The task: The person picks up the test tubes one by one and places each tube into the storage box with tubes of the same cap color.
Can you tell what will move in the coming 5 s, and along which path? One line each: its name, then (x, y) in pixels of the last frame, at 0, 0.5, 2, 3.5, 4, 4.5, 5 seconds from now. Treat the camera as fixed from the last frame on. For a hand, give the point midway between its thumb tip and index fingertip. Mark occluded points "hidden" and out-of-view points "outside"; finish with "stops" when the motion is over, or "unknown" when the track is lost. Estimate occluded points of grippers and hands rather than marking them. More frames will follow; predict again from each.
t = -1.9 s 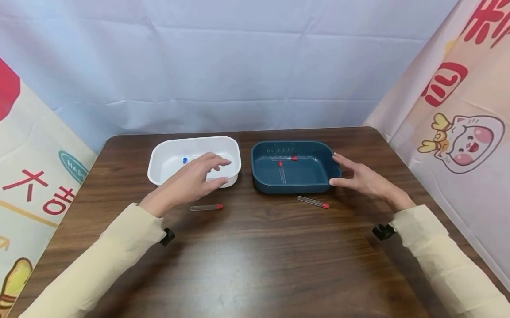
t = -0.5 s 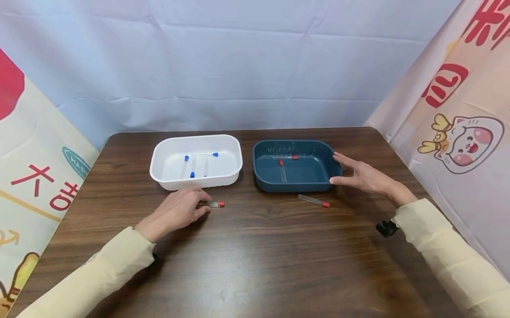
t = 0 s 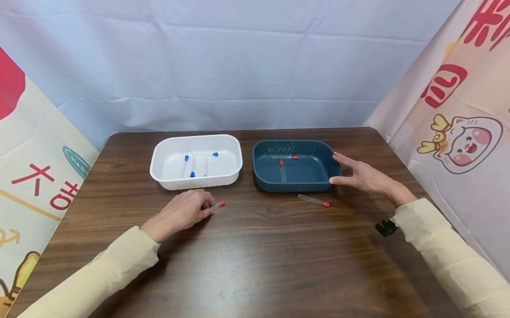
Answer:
clear test tube with red cap: (214, 208) (217, 211) (215, 216) (214, 215) (224, 213) (244, 194) (266, 179)
left hand: (219, 209) (227, 207) (226, 216) (223, 214) (232, 213) (253, 193) (274, 179)

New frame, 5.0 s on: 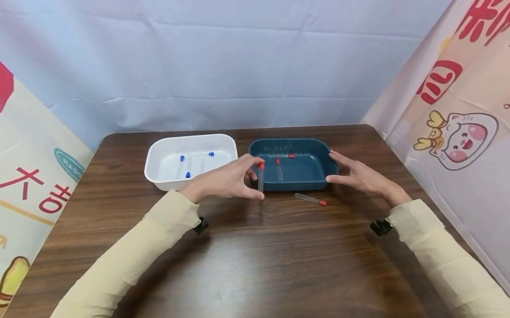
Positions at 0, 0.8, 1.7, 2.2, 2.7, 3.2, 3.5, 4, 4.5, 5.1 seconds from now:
clear test tube with red cap: (261, 178) (286, 165) (296, 163) (296, 163) (294, 172) stops
left hand: (270, 179) (294, 166) (305, 163) (303, 163) (299, 160) (299, 157) (306, 164) (319, 181) (321, 199) (319, 202)

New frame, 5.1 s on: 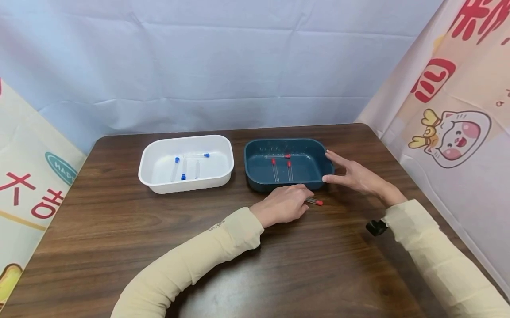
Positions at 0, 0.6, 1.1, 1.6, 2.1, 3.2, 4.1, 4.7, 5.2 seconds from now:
clear test tube with red cap: (310, 201) (309, 209) (310, 210) (311, 214) (308, 214) (308, 217) (307, 219) (310, 213) (308, 192)
left hand: (316, 202) (308, 211) (310, 215) (312, 225) (317, 217) (317, 217) (317, 220) (319, 213) (318, 192)

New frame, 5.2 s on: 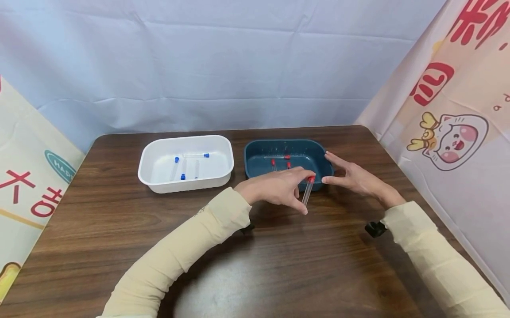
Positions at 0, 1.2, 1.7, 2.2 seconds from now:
clear test tube with red cap: (308, 193) (297, 160) (299, 161) (302, 162)
left hand: (318, 193) (307, 161) stops

